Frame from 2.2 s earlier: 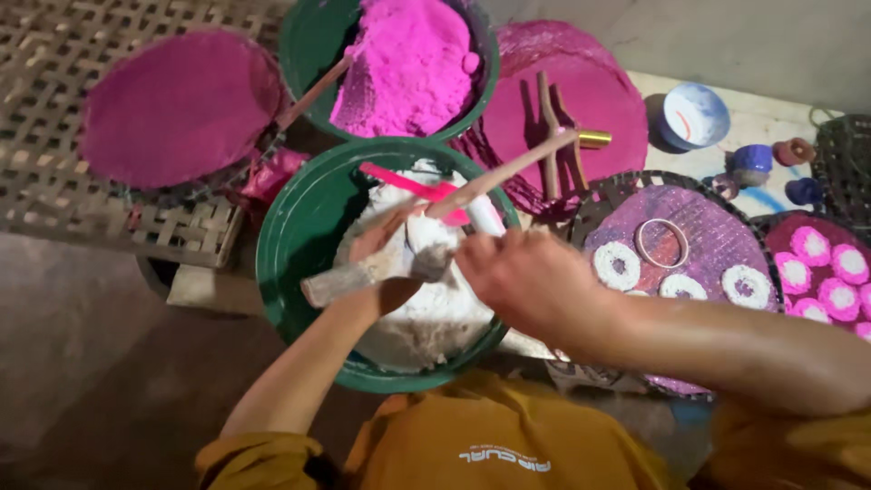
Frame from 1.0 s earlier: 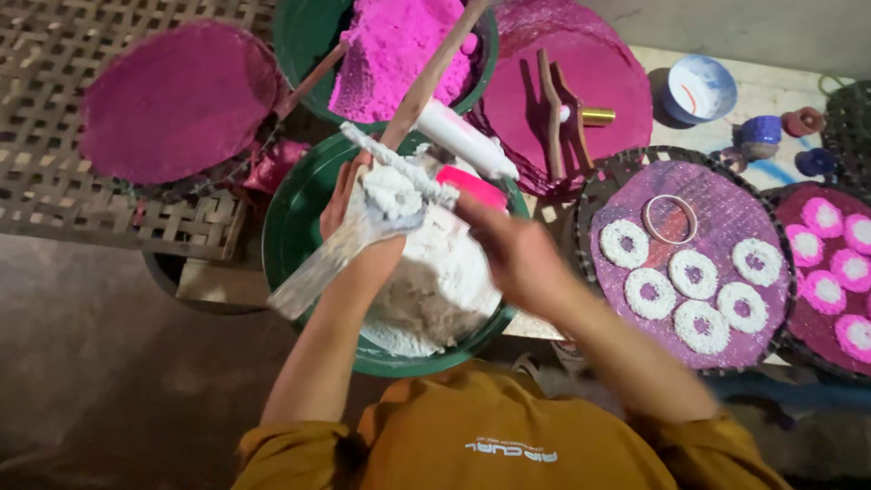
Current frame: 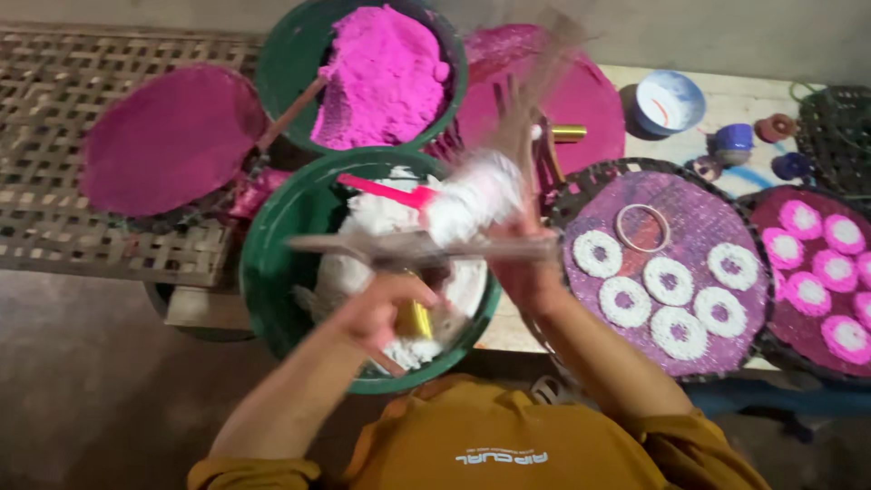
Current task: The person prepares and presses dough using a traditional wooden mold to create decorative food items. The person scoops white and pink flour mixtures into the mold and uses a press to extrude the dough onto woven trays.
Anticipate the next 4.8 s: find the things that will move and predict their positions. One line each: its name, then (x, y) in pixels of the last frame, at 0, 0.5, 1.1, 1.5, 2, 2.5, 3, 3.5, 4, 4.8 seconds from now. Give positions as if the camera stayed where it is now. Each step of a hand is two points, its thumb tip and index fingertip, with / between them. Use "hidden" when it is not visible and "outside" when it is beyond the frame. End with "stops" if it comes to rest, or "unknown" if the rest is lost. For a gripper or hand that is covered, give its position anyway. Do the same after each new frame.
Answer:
wooden dough press with brass nozzle and white dough: (446, 231) (711, 328) (786, 277) outside outside outside (830, 294) (782, 253) (756, 254) (770, 238)
thin white guide ring: (642, 227) (642, 227) (642, 227) (642, 227) (670, 278) (682, 280) (717, 269) stops
round woven tray with purple mesh and white dough rings: (659, 269) (659, 269) (659, 269) (660, 252) (748, 237) stops
left hand: (428, 289)/(446, 269) (664, 335)/(652, 306) (679, 267)/(694, 223) (572, 215)/(569, 191) (658, 311)/(656, 232) (683, 319)/(681, 239) (739, 206)/(795, 170) (665, 178)/(691, 168) (653, 181)/(671, 178) (667, 167)/(714, 158)
right hand: (532, 254)/(482, 193) (797, 379)/outside outside/(791, 317) outside/(838, 283) outside/(843, 283) outside/(858, 303) outside/(805, 366) (855, 271)/(791, 311) (822, 272)/(810, 328) (829, 275)/(815, 307)

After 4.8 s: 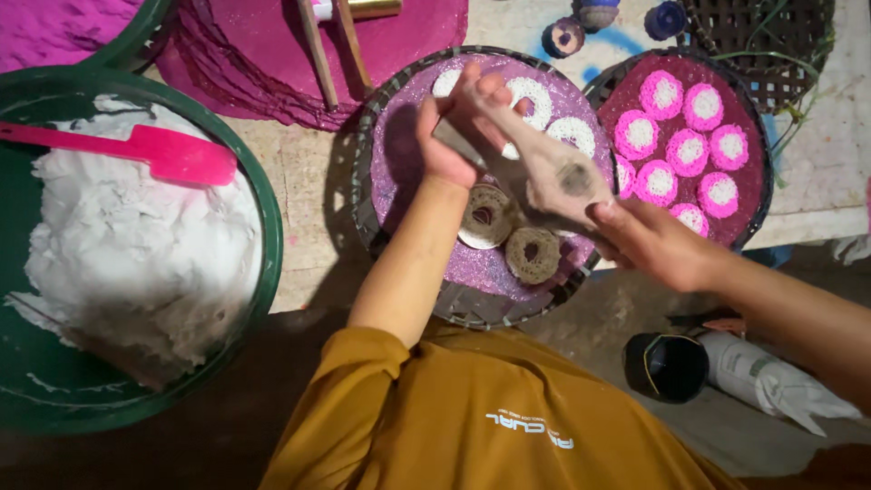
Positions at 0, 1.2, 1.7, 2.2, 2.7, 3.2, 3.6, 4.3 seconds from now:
wooden dough press with brass nozzle and white dough: (547, 174) (691, 189) (525, 168) (620, 113) (512, 128) (483, 133) (476, 105) (607, 75)
thin white guide ring: (485, 218) (458, 159) (451, 166) (460, 159) (456, 166) stops
left hand: (433, 88)/(479, 75) (456, 199)/(439, 116) (414, 64)/(450, 54) (446, 140)/(429, 122) (355, 30)/(409, 37) (355, 62)/(385, 75) (344, 24)/(378, 42) (457, 175)/(450, 101)
right hand: (603, 212)/(597, 240) (745, 265)/(658, 236) (605, 199)/(557, 248) (690, 171)/(601, 162) (574, 128)/(557, 183) (533, 135)/(547, 187) (519, 124)/(528, 148) (668, 110)/(614, 150)

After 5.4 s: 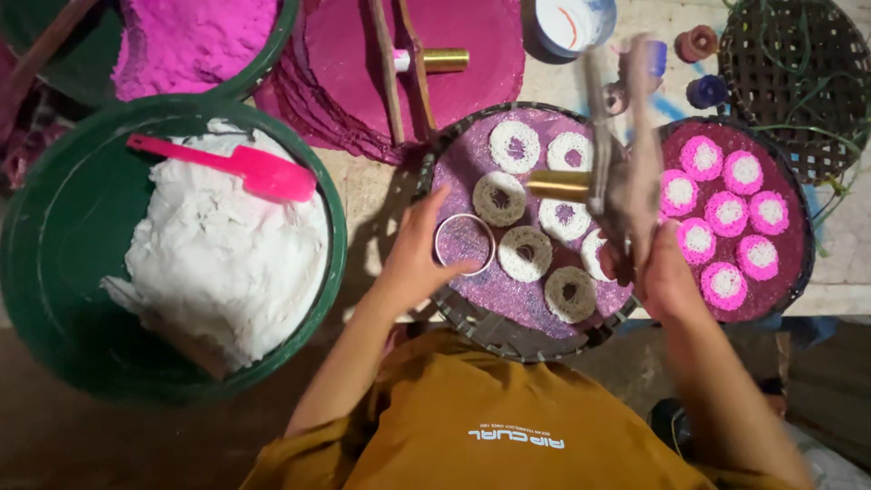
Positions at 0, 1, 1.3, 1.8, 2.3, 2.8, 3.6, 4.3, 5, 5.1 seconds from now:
wooden dough press with brass nozzle and white dough: (621, 184) (474, 215) (456, 203) (527, 199) (632, 200) (660, 170) (462, 27) (458, 18) stops
pink-stained wooden dough press with brass nozzle: (406, 60) (406, 60) (406, 60) (406, 60) (406, 60) (406, 60) (406, 60) (468, 122) (449, 199) (452, 198)
thin white guide ring: (464, 245) (457, 249) (457, 249) (457, 249) (465, 240) (380, 117) (330, 163) stops
left hand: (478, 260)/(446, 177) (341, 169)/(376, 182) (315, 154)/(358, 169) (396, 150)/(434, 158) (477, 268)/(441, 191) (408, 146)/(352, 62) (239, 333)/(215, 306) (283, 194)/(293, 120) (305, 124)/(348, 140) (307, 125)/(350, 142)
right hand: (672, 214)/(603, 225) (517, 218)/(536, 237) (500, 211)/(512, 216) (582, 200)/(594, 235) (673, 241)/(619, 261) (681, 231)/(636, 238) (401, 75)/(444, 36) (538, 168)/(497, 190) (503, 214)/(512, 240) (507, 211)/(512, 240)

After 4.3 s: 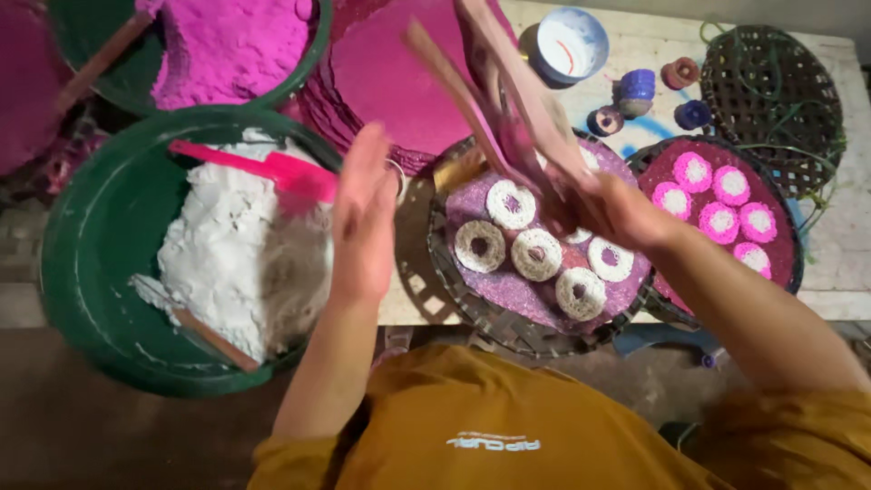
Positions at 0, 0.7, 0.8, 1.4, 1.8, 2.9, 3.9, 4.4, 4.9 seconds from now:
pink-stained wooden dough press with brass nozzle: (520, 129) (500, 198) (501, 198) (563, 156) (552, 161) (566, 188) (602, 194) (589, 159) (598, 144)
left hand: (378, 186)/(374, 128) (372, 135)/(409, 149) (373, 136)/(410, 150) (448, 75)/(468, 89) (436, 89)/(461, 107) (450, 121)/(484, 137) (492, 125)/(529, 150) (485, 93)/(512, 113) (487, 94)/(534, 103)
right hand: (582, 169)/(542, 192) (550, 212)/(551, 240) (552, 210)/(551, 240) (613, 169)/(615, 210) (587, 174)/(593, 207) (607, 191)/(609, 220) (647, 198)/(639, 226) (635, 163)/(630, 177) (642, 151)/(641, 181)

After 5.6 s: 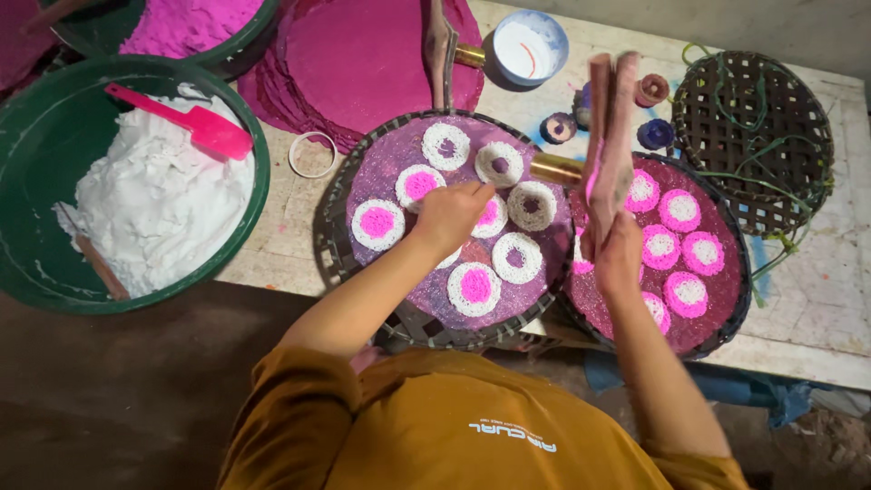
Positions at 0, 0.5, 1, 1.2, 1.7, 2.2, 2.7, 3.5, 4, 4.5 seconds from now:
pink-stained wooden dough press with brass nozzle: (607, 166) (629, 188) (249, 393) (84, 383) outside outside outside outside outside outside
wooden stick coated in pink dough: (54, 14) (54, 14) (54, 14) (54, 14) (54, 14) (61, 41) outside (91, 45) (47, 5) (135, 37)
left hand: (478, 207)/(493, 191) (467, 223)/(486, 172) (262, 387)/(286, 371) (113, 385)/(158, 362) outside outside outside outside outside outside
right hand: (628, 212)/(591, 233) (628, 257)/(600, 251) (286, 403)/(279, 304) (12, 412)/(80, 388) outside outside outside (104, 45)/(90, 39) (81, 1)/(83, 1) (148, 44)/(152, 43)

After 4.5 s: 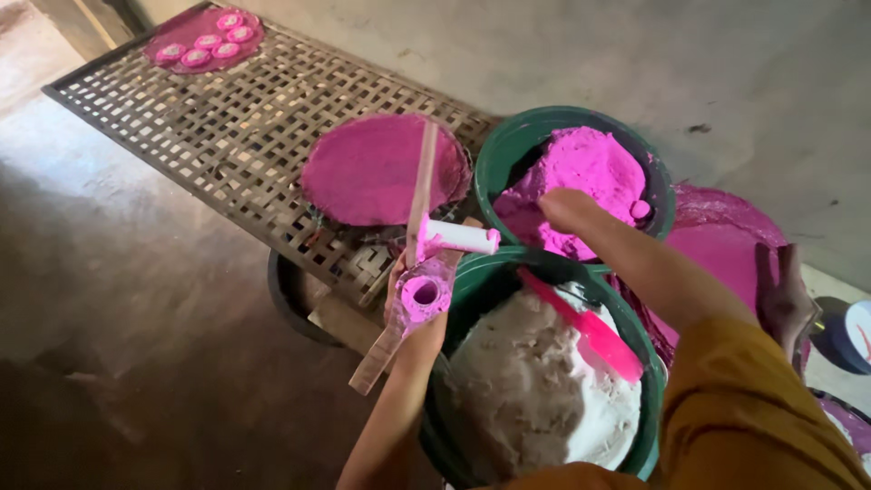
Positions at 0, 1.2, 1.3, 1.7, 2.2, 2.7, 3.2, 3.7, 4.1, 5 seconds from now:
pink-stained wooden dough press with brass nozzle: (422, 269) (530, 318) (512, 312) (502, 253) (519, 258) (551, 330) (548, 333) (540, 337) (501, 289) (480, 234)
wooden stick coated in pink dough: (533, 203) (665, 335) (694, 345) (563, 323) (581, 330) (699, 352) (698, 374) (709, 396) (573, 315) (651, 209)
left hand: (446, 268)/(424, 246) (545, 330)/(536, 285) (513, 325)/(506, 296) (505, 275)/(475, 230) (522, 277)/(507, 235) (573, 353)/(571, 300) (560, 363)/(556, 319) (543, 359)/(545, 304) (493, 299)/(486, 255) (489, 286)/(490, 273)
right hand: (554, 216)/(552, 214) (621, 363)/(587, 336) (641, 361)/(599, 329) (599, 364)/(582, 318) (607, 366)/(590, 323) (621, 378)/(604, 352) (619, 387)/(603, 363) (622, 389)/(604, 366) (613, 360)/(596, 319) (668, 231)/(667, 202)

